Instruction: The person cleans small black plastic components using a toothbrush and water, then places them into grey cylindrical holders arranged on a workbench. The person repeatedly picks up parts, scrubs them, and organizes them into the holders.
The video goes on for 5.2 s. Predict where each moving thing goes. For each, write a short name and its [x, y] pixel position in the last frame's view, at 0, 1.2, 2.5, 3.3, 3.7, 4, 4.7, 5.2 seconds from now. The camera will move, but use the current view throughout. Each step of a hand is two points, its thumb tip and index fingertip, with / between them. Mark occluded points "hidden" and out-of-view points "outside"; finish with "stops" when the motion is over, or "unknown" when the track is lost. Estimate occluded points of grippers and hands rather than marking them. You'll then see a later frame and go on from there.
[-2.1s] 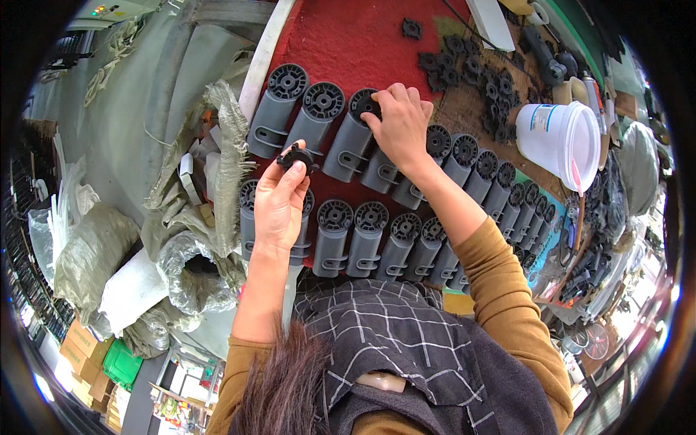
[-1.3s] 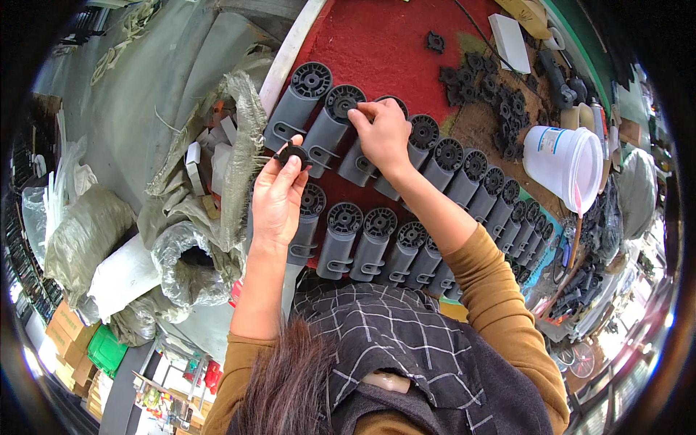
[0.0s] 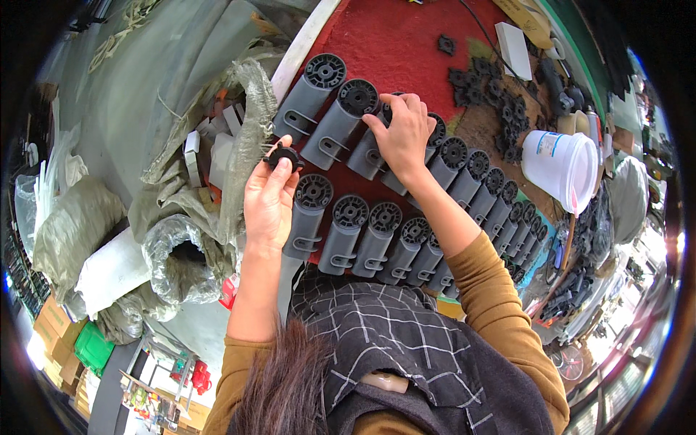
black plastic gear disc: [283, 159] [326, 109] [358, 98] [356, 96] [355, 96] [357, 96] stops
left hand: [282, 161]/[281, 141] [329, 116]/[330, 96] [312, 112]/[303, 87] [311, 109]/[307, 85] [308, 111]/[305, 85] [402, 96]/[403, 84] [441, 105]/[439, 85] [435, 106]/[430, 90]
right hand: [366, 118]/[381, 98] [340, 119]/[337, 116] [361, 102]/[368, 98] [355, 112]/[364, 93] [353, 111]/[362, 94] [473, 101]/[481, 94] [481, 91]/[488, 84] [460, 55]/[459, 55]

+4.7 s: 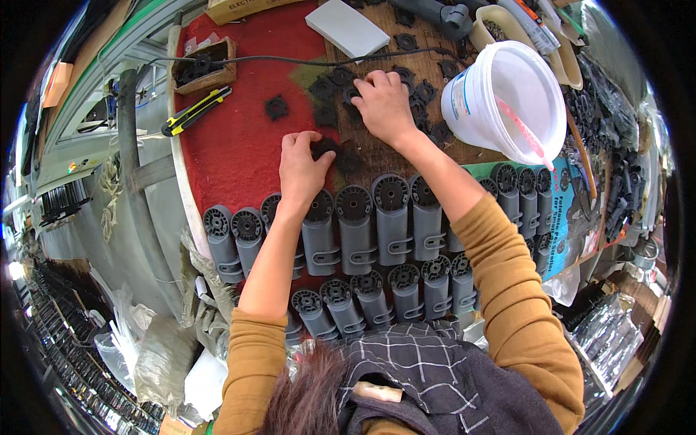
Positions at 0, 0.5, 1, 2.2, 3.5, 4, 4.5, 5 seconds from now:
black plastic gear disc: [276, 108] [278, 107] [212, 68] hidden hidden hidden hidden hidden
stack of black plastic gear discs: [324, 149] [320, 153] [324, 153] [327, 117] [359, 152] [377, 257] [353, 348] [367, 365]
handful of black plastic gear discs: hidden hidden hidden [369, 86] [415, 159] hidden hidden hidden
left hand: [329, 153]/[314, 135] [326, 158]/[313, 144] [331, 158]/[320, 144] [334, 124]/[318, 105] [376, 158]/[362, 130] [325, 230]/[357, 212] [322, 324]/[356, 312] [331, 326]/[392, 328]
right hand: [357, 100]/[358, 86] [299, 98]/[304, 93] [229, 76]/[229, 69] [364, 92]/[365, 74] [405, 161]/[420, 148] [363, 288]/[390, 273] [349, 358]/[354, 354] [369, 368]/[358, 384]

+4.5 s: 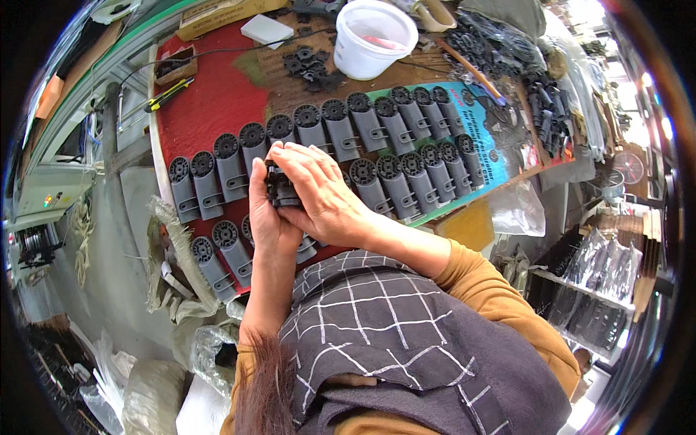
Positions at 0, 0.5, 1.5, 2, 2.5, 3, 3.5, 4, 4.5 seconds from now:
stack of black plastic gear discs: [282, 185] [301, 209] [296, 201] [296, 197] [299, 194] [328, 176] [337, 159] [323, 121] [339, 94]
pink toothbrush: [383, 42] [383, 42] [383, 42] [383, 42] [383, 42] [383, 42] [369, 43] [381, 48] [383, 102]
left hand: [253, 165]/[276, 143] [259, 163]/[310, 157] [255, 170]/[297, 164] [253, 171]/[299, 159] [263, 166]/[304, 157] [338, 207]/[319, 155] [345, 175]/[333, 149] [334, 128]/[317, 117] [351, 112]/[328, 79]
right hand: [285, 213]/[274, 157] [311, 233]/[282, 183] [309, 217]/[285, 163] [308, 213]/[284, 166] [310, 212]/[292, 159] [350, 195]/[329, 150] [367, 44]/[375, 46] [375, 47]/[383, 55] [416, 125]/[400, 104]

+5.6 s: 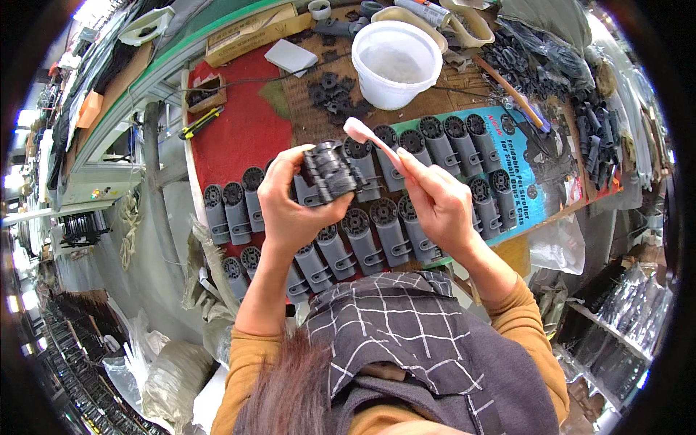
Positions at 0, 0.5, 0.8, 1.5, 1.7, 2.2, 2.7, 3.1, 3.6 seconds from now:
stack of black plastic gear discs: [331, 171] [314, 166] [314, 167] [321, 180] [317, 180] [307, 159] [307, 166] [309, 179] [305, 154]
pink toothbrush: [377, 144] [351, 171] [366, 147] [359, 103] [401, 61] [404, 63] [342, 158] [342, 166] [326, 175]
left hand: [342, 190]/[316, 150] [280, 167]/[313, 153] [294, 177]/[312, 151] [323, 196]/[322, 168] [317, 192]/[316, 167] [296, 170]/[308, 153] [301, 175]/[312, 154] [310, 198]/[305, 159] [274, 166]/[324, 156]
right hand: [408, 181]/[403, 148] [383, 201]/[378, 170] [385, 190]/[383, 159] [385, 118]/[378, 101] [408, 60]/[410, 60] [425, 71]/[419, 70] [386, 187]/[370, 157] [380, 196]/[366, 169] [364, 205]/[352, 181]

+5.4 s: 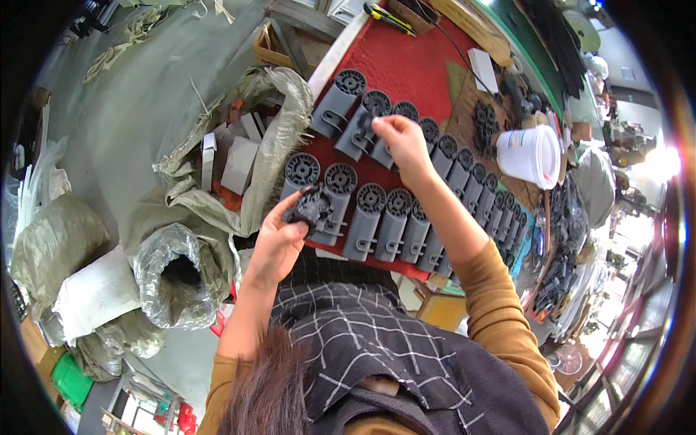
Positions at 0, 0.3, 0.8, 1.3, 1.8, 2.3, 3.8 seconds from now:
stack of black plastic gear discs: [311, 210] [280, 206] [274, 190] [284, 192] [267, 198] [269, 196] [300, 193]
black plastic gear disc: [368, 123] [351, 82] stops
black plastic gear disc: hidden hidden hidden [304, 175] [327, 181] [301, 170] [302, 168]
left hand: [302, 227]/[305, 192] [272, 222]/[277, 193] [269, 205]/[272, 175] [280, 204]/[287, 174] [262, 207]/[266, 181] [264, 208]/[267, 181] [296, 201]/[301, 180]
right hand: [373, 124]/[372, 128] [348, 79]/[360, 84] [354, 89]/[361, 77] [313, 173]/[313, 173] [317, 181]/[323, 169] [308, 182]/[314, 171] [338, 186]/[346, 174]

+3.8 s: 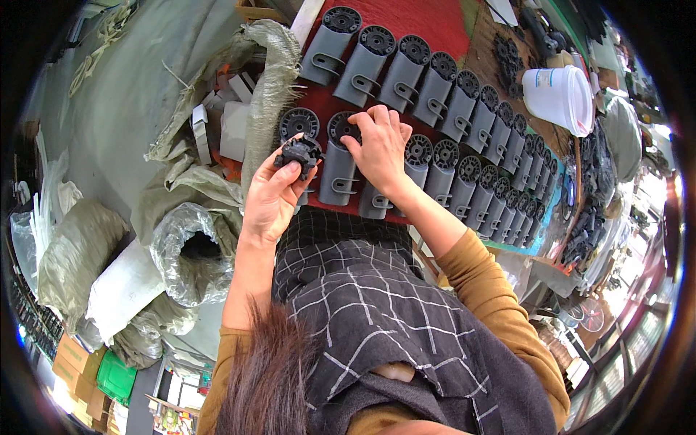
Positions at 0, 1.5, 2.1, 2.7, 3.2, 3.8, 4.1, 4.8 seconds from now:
stack of black plastic gear discs: [299, 154] [335, 153] [368, 156] [363, 149] [378, 148] [389, 162] [390, 160] [420, 166]
left hand: [294, 164]/[298, 139] [335, 160]/[341, 135] [363, 167]/[368, 149] [356, 157]/[361, 142] [374, 159]/[378, 140] [394, 166]/[396, 144] [393, 164]/[396, 142] [428, 169]/[429, 151]
right hand: [346, 137]/[353, 123] [373, 169]/[376, 153] [421, 162]/[420, 164] [410, 167]/[415, 161] [402, 171]/[409, 153] [445, 161]/[452, 166] [426, 166]/[438, 162] [448, 177]/[444, 174]

